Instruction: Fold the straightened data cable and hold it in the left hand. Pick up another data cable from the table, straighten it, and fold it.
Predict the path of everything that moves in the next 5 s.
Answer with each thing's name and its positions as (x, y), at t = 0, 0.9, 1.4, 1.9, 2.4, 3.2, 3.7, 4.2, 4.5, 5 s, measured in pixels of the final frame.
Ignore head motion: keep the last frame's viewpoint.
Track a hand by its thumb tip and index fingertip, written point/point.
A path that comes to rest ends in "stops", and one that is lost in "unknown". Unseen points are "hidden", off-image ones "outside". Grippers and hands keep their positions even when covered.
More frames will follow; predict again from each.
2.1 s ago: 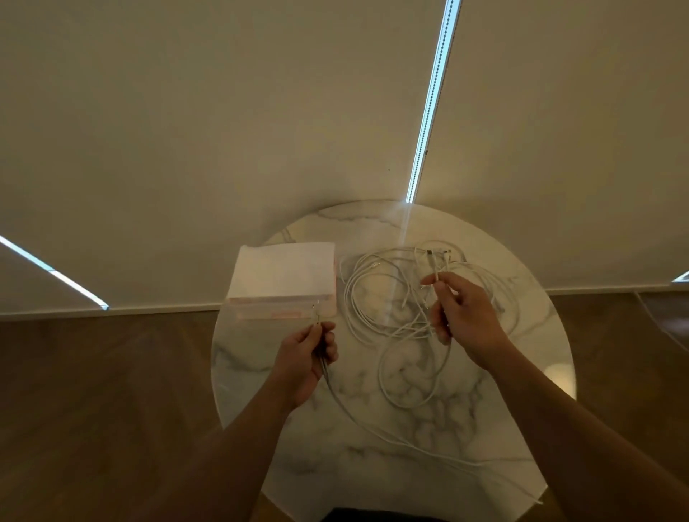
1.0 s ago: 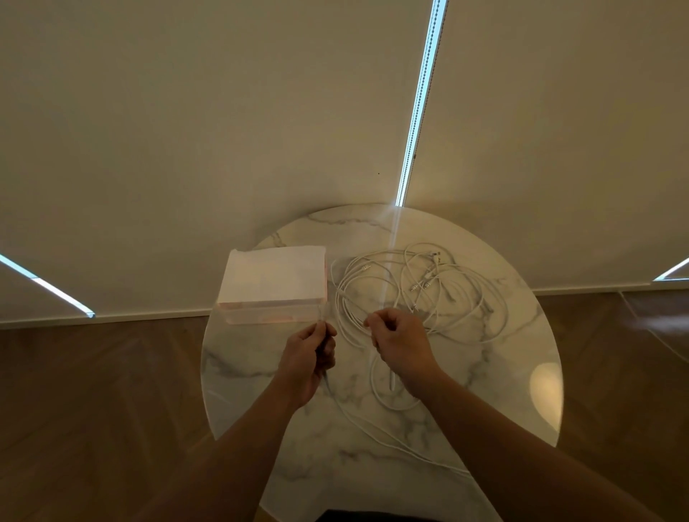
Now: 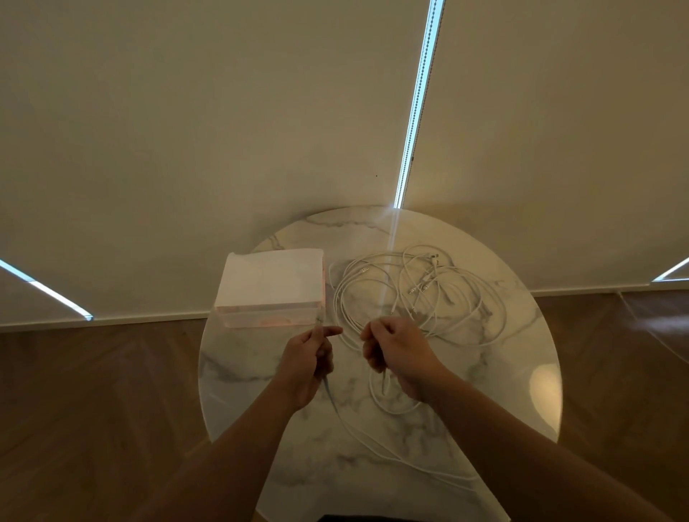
bundle of white data cables: (364, 441) (371, 433) (351, 412) (334, 451) (359, 464) (342, 449) (341, 452) (347, 458) (348, 452) (330, 427)
white data cable: (383, 377) (367, 372) (385, 393) (397, 382) (373, 369) (373, 337) (424, 375) (431, 375) (444, 383) (485, 457)
left hand: (318, 329)/(340, 335) (318, 320)/(326, 332) (271, 325)/(278, 329) (298, 337)/(303, 359) (354, 348)/(353, 369) (293, 334)/(289, 352) (294, 347)/(293, 365) (298, 346)/(298, 364) (300, 338)/(301, 356) (300, 317)/(306, 333)
right hand: (375, 326)/(362, 342) (349, 370)/(352, 390) (390, 396)/(402, 407) (418, 379)/(425, 385) (374, 359)/(387, 367) (460, 316)/(458, 317) (453, 318)/(445, 326) (476, 303)/(472, 300) (537, 409)/(536, 412) (325, 418)/(334, 385)

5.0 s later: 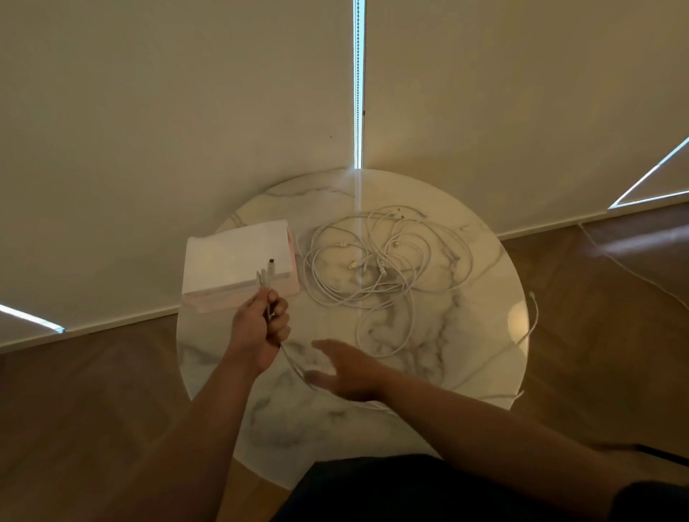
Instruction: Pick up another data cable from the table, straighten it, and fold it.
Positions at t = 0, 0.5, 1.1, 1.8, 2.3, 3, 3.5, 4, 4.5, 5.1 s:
bundle of white data cables: (312, 385) (338, 353) (341, 375) (349, 384) (346, 387) (355, 394) (359, 399) (363, 406) (364, 396) (352, 404)
white data cable: hidden hidden hidden (416, 270) (386, 275) (356, 295) (370, 289) (369, 305) (372, 313) (377, 298)
left hand: (266, 287)/(275, 301) (208, 290)/(212, 298) (233, 281)/(242, 290) (261, 305)/(272, 308) (267, 310)/(275, 315) (292, 300)/(307, 304) (290, 295)/(309, 302) (286, 291)/(305, 305) (283, 295)/(290, 305) (278, 305)/(283, 317)
right hand: (306, 378)/(313, 347) (405, 379)/(430, 387) (372, 394)/(374, 382) (371, 291)/(366, 285) (344, 285)/(347, 291) (341, 276)/(327, 274) (328, 282)/(329, 301) (330, 339)/(332, 351) (341, 354)/(354, 360) (382, 298)/(381, 293)

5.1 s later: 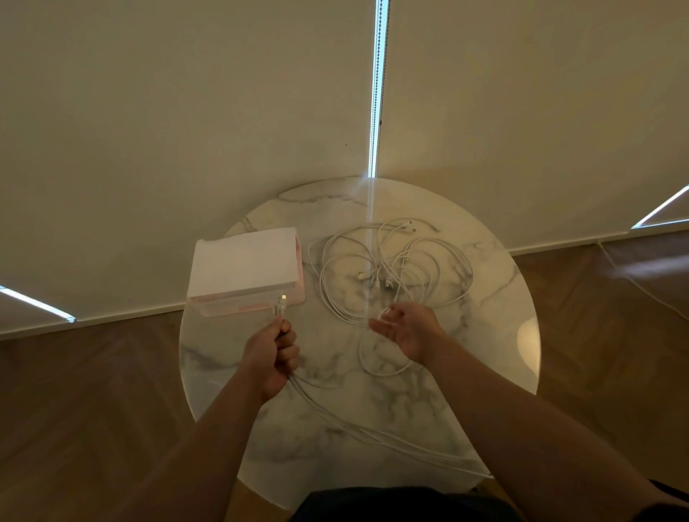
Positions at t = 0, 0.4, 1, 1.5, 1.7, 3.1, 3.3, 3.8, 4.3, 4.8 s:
bundle of white data cables: (350, 427) (344, 442) (354, 446) (352, 442) (353, 442) (359, 437) (359, 433) (365, 439) (366, 424) (366, 432)
white data cable: (382, 317) (373, 327) (393, 313) (411, 271) (419, 276) (404, 272) (415, 285) (432, 372) (450, 388) (472, 375)
left hand: (281, 318)/(284, 331) (286, 333)/(286, 348) (302, 332)/(300, 347) (301, 330)/(300, 345) (299, 330)/(297, 344) (293, 335)/(294, 350) (291, 332)/(295, 348) (303, 328)/(305, 345) (298, 312)/(303, 330) (292, 319)/(296, 336)
right hand: (387, 316)/(386, 312) (376, 299)/(375, 306) (399, 246)/(387, 251) (405, 206)/(392, 199) (413, 210)/(394, 221) (413, 223)/(401, 227) (421, 227)/(404, 236) (465, 353)/(469, 359) (363, 368)/(359, 344) (372, 371)/(354, 355)

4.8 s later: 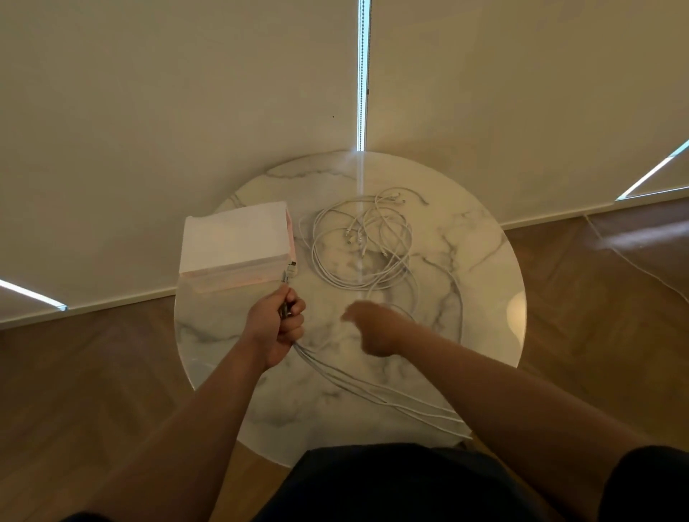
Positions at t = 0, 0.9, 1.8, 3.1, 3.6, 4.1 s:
bundle of white data cables: (361, 387) (325, 369) (333, 309) (336, 332) (375, 378) (365, 377)
white data cable: (460, 328) (422, 333) hidden hidden hidden hidden
left hand: (286, 286)/(290, 300) (222, 312)/(229, 323) (236, 270)/(235, 289) (259, 286)/(257, 306) (269, 282)/(266, 302) (261, 275)/(261, 294)
right hand: (365, 334)/(347, 321) (402, 385)/(421, 386) (401, 359)/(426, 381) (418, 343)/(412, 322) (464, 382)/(462, 365) (420, 396)/(411, 354)

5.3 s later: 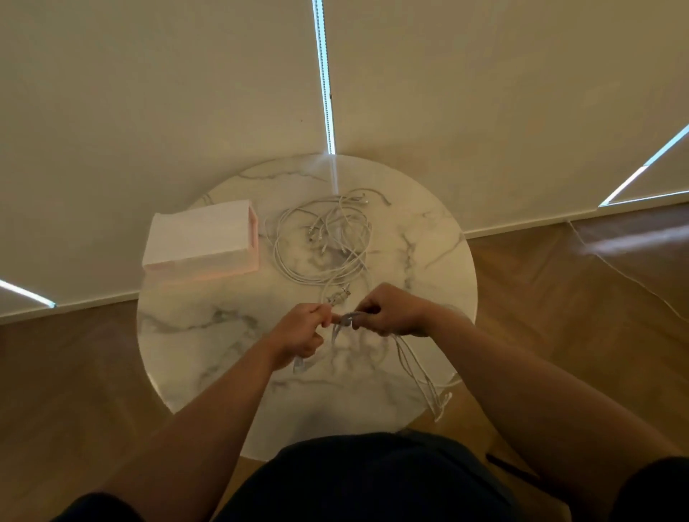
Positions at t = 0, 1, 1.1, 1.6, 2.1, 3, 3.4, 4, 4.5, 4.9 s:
bundle of white data cables: (347, 321) (351, 263) (359, 265) (365, 249) (387, 255) (321, 305) (282, 329) (290, 356) (296, 362) (291, 370)
left hand: (323, 315)/(320, 324) (293, 237)/(295, 259) (298, 239)/(299, 260) (282, 220)/(286, 240) (324, 237)/(325, 255) (182, 267)/(189, 272) (136, 299)/(142, 303) (192, 280)/(194, 291) (202, 261)/(207, 272) (213, 264)/(216, 274)
right hand: (352, 321)/(357, 328) (437, 360)/(454, 362) (443, 355)/(463, 356) (483, 340)/(486, 340) (488, 362)/(490, 344) (404, 319)/(404, 299) (352, 342)/(360, 338) (340, 356)/(342, 355) (327, 360)/(327, 350) (346, 296)/(349, 303)

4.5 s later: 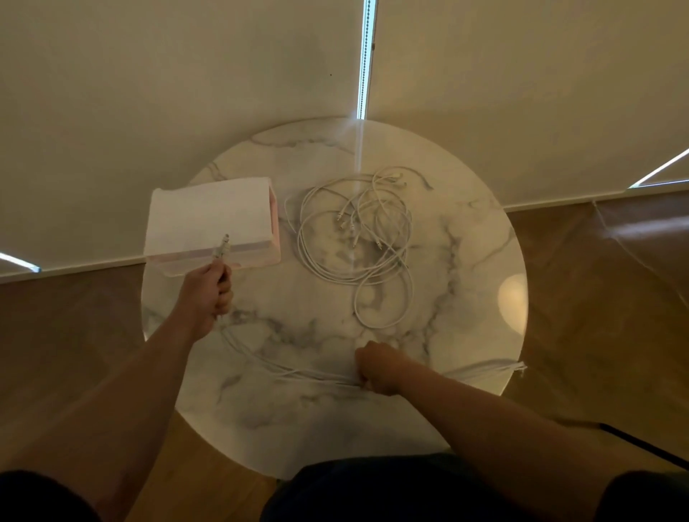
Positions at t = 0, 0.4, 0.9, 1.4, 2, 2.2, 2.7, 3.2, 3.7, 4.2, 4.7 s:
bundle of white data cables: (334, 381) (329, 392) (324, 387) (320, 382) (317, 378) (317, 378) (326, 385) (331, 393) stops
white data cable: (383, 326) (383, 326) (383, 326) (383, 326) (383, 326) (376, 325) (374, 338) (381, 311) (384, 358) (385, 361) (392, 357)
left hand: (220, 260)/(228, 275) (234, 263)/(239, 277) (244, 266)/(248, 280) (249, 266)/(255, 280) (248, 272)/(255, 286) (248, 272)/(255, 287) (264, 262)/(276, 272) (278, 258)/(295, 277) (237, 249)/(246, 270) (227, 255)/(237, 272) (231, 257)/(240, 275)
right hand: (365, 376)/(363, 362) (388, 304)/(389, 311) (397, 229)/(405, 237) (356, 229)/(365, 226) (360, 223)/(365, 216) (361, 227)/(365, 227) (332, 248)/(329, 258) (319, 318)/(314, 322) (357, 310)/(363, 313) (407, 306)/(416, 278) (376, 276)/(378, 285)

